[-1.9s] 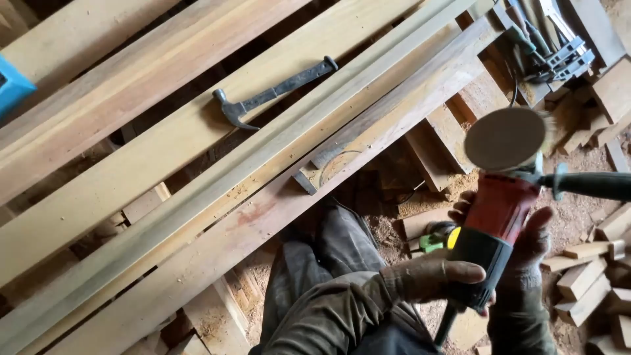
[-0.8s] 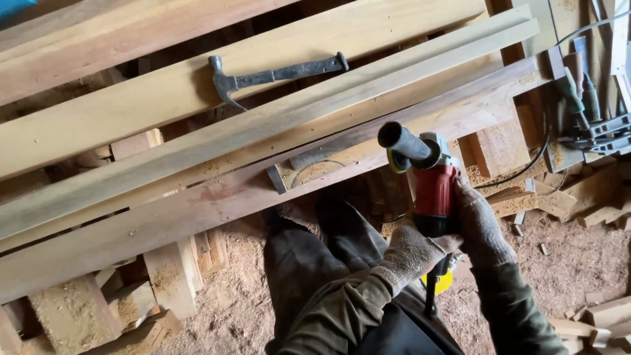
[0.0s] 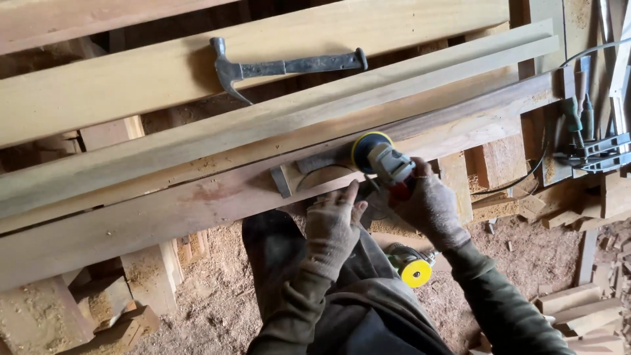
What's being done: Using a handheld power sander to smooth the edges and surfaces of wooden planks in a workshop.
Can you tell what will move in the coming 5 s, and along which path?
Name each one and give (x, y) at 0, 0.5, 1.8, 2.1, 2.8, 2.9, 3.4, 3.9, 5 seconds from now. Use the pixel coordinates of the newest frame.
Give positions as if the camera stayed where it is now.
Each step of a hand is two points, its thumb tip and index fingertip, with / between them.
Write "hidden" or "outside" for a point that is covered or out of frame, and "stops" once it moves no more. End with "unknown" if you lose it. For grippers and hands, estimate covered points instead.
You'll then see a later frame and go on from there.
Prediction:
red and grey power sander with yellow disc: (394, 172) (326, 182) (475, 126) (397, 150) (414, 166) (369, 178) (406, 151) (501, 116) (336, 165)
short dark-streaked wooden plank with tenon ends: (426, 135) (426, 135) (426, 135) (426, 135) (384, 142) (369, 153) (353, 155) stops
left hand: (365, 204)/(358, 181) (300, 220)/(295, 199) (440, 149)/(438, 130) (366, 179)/(362, 159) (286, 200)/(275, 163) (261, 207)/(248, 169) (360, 184)/(352, 162) (451, 138)/(442, 125) (296, 206)/(289, 191)
right hand: (390, 197)/(410, 164) (328, 212)/(347, 176) (462, 152)/(490, 130) (392, 177)/(415, 149) (430, 169)/(422, 153) (370, 192)/(393, 167) (399, 169)/(426, 147) (484, 144)/(514, 124) (335, 191)/(356, 160)

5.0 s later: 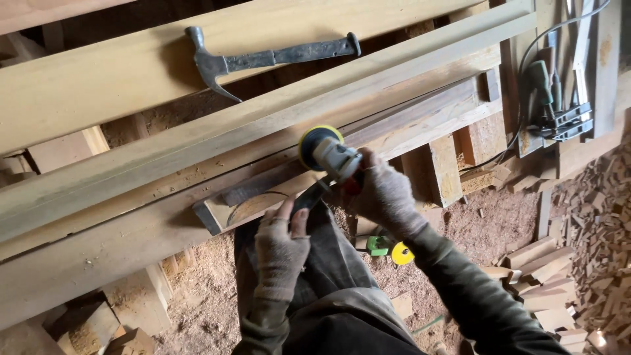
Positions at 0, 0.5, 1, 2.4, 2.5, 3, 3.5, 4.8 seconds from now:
red and grey power sander with yellow disc: (340, 163) (356, 165) (459, 124) (336, 201) (305, 224) (269, 239) (391, 290) (254, 237)
left hand: (304, 210)/(293, 195) (318, 207)/(308, 192) (419, 148)/(406, 138) (305, 247)/(296, 227) (283, 272)/(278, 245) (242, 287)/(235, 258) (251, 294)/(251, 268) (218, 278)/(218, 259)
right hand: (342, 190)/(359, 156) (353, 189)/(377, 160) (448, 152)/(470, 126) (346, 225)/(355, 189) (323, 242)/(324, 207) (287, 264)/(293, 222) (372, 316)/(409, 293) (269, 259)/(277, 224)

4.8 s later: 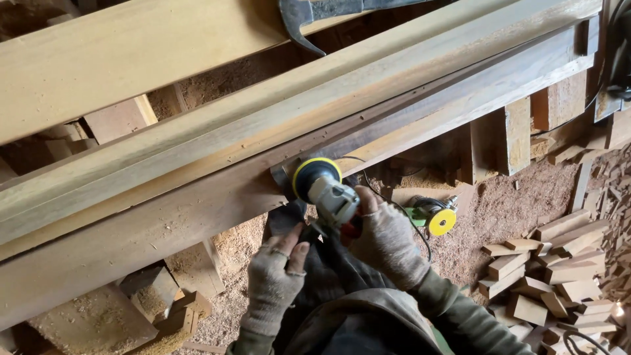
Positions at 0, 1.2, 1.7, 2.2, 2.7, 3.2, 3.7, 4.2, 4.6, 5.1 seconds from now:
red and grey power sander with yellow disc: (337, 203) (347, 189) (338, 198) (348, 191) (449, 141) (546, 93) (604, 58) (523, 136) (522, 121) (504, 132)
short dark-streaked wooden plank with tenon ends: (434, 111) (434, 111) (434, 111) (434, 111) (434, 111) (434, 111) (434, 111) (450, 103) (440, 110) (443, 109)
left hand: (307, 243)/(303, 224) (316, 228)/(310, 209) (310, 242)/(303, 222) (319, 232)/(313, 214) (421, 170)/(417, 153) (515, 117)/(512, 99) (569, 78)/(558, 66) (432, 102)/(424, 93) (423, 107)/(419, 96) (427, 107)/(421, 94)
right hand: (350, 226)/(359, 190) (360, 216)/(371, 180) (352, 227)/(360, 187) (357, 221)/(370, 178) (438, 177)/(465, 136) (533, 128)/(553, 99) (585, 90)/(616, 67) (531, 157)/(550, 125) (527, 146)/(541, 117) (511, 159)/(527, 122)

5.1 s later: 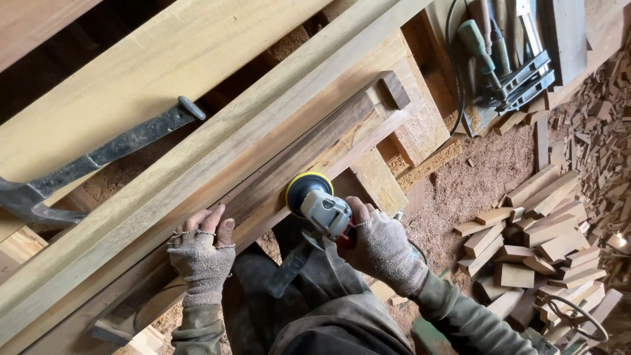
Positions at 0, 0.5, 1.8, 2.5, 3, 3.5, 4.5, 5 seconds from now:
red and grey power sander with yellow disc: (328, 216) (335, 207) (291, 250) (295, 250) (310, 240) (336, 220) (360, 193) (362, 194)
short dark-streaked wooden plank with tenon ends: (261, 205) (259, 206) (218, 237) (215, 239) (217, 238) (215, 238) (213, 244) (210, 244)
left hand: (230, 219)/(223, 206) (230, 220)/(224, 206) (194, 260)/(176, 245) stops
right hand: (341, 243)/(349, 199) (343, 240)/(357, 198) (302, 272)/(312, 236) (305, 274)/(315, 233) (326, 267)/(333, 226) (343, 251)/(356, 210) (358, 228)/(380, 191) (357, 225)/(383, 192)

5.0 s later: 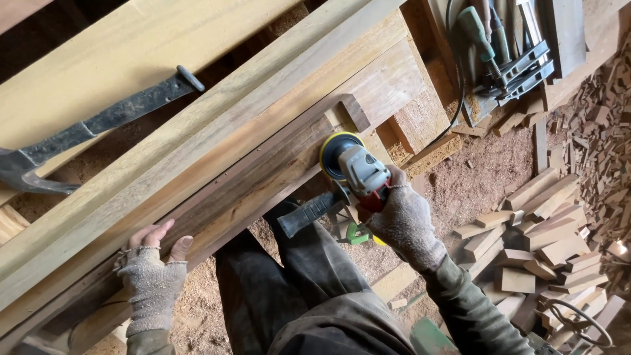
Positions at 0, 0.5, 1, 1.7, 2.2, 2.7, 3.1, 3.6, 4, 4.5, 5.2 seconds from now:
red and grey power sander with yellow disc: (363, 173) (368, 170) (350, 197) (335, 194) (347, 191) (360, 177) (359, 172) (377, 187) (265, 253) (279, 238) (265, 245)
left hand: (190, 241)/(170, 223) (189, 240)/(169, 224) (188, 240)/(168, 223) (189, 240)/(169, 223) (190, 240)/(170, 223) (188, 240)/(168, 222) (187, 240)/(168, 223) (187, 239)/(166, 221) (129, 283)/(99, 270) (124, 286)/(96, 279) (123, 285)/(96, 279)
right hand: (358, 203)/(384, 171) (359, 201)/(388, 169) (356, 226)/(373, 190) (341, 218)/(357, 185) (351, 218)/(369, 184) (359, 202)/(379, 174) (357, 202)/(379, 167) (373, 220)/(397, 182) (280, 276)/(289, 238) (282, 268)/(297, 235) (272, 274)/(286, 238)

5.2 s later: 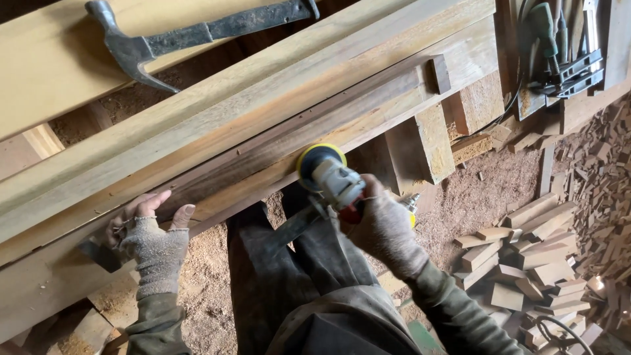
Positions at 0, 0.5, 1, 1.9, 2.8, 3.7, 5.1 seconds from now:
red and grey power sander with yellow disc: (339, 185) (384, 157) (342, 186) (357, 169) (431, 135) (301, 206) (345, 184)
short dark-streaked wooden plank with tenon ends: (274, 164) (270, 166) (270, 165) (266, 168) (264, 171) (261, 167) (272, 160)
left hand: (191, 205)/(165, 196) (189, 206)/(164, 198) (187, 206)/(159, 198) (183, 208)/(156, 201) (182, 210)/(153, 200) (83, 223)/(95, 230) (83, 226)/(93, 232)
right hand: (342, 214)/(360, 181) (381, 189)/(407, 159) (355, 211)/(368, 180) (368, 194)/(378, 164) (420, 171)/(452, 140) (307, 234)/(322, 202) (336, 213)/(365, 186)

